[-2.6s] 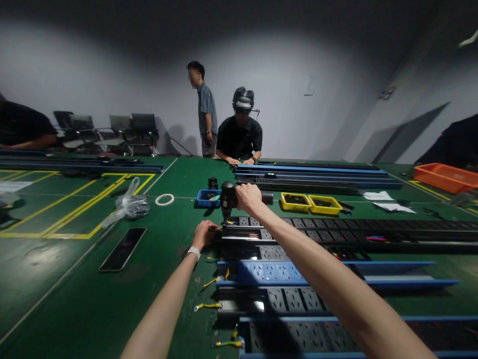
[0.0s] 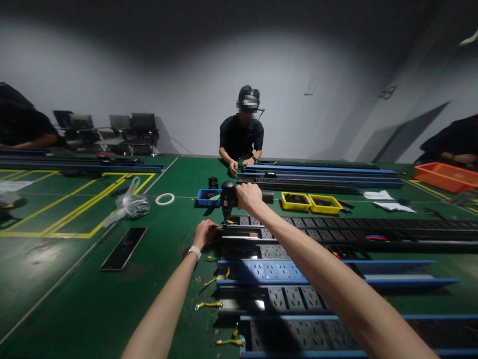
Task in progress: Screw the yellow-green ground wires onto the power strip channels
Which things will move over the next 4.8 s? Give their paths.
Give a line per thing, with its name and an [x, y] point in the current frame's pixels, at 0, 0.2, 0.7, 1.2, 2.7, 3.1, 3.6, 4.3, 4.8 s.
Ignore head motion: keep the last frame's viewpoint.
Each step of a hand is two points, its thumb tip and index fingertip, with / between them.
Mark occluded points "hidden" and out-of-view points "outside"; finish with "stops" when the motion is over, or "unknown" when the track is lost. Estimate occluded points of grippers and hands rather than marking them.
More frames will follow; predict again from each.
right hand: [236, 203]/[240, 195] [237, 203]/[241, 195] [237, 203]/[240, 195] [236, 203]/[240, 195] [235, 202]/[239, 194] [235, 201]/[239, 193] [233, 201]/[236, 193] [232, 201]/[235, 193] [232, 212]/[233, 195]

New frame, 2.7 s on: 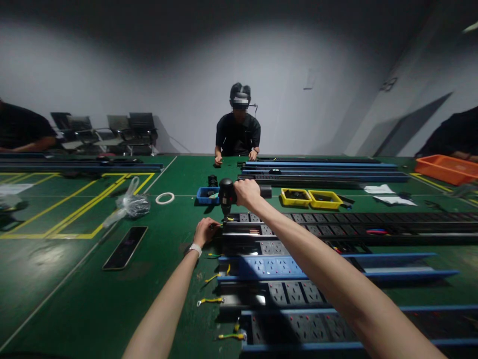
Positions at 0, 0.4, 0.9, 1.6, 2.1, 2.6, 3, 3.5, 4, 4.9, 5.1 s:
right hand: [235, 199]/[239, 191] [235, 199]/[238, 191] [232, 198]/[235, 190] [231, 198]/[235, 190] [232, 209]/[233, 192] [229, 201]/[234, 192] [231, 199]/[232, 190] [231, 199]/[235, 191] [232, 198]/[236, 190] stops

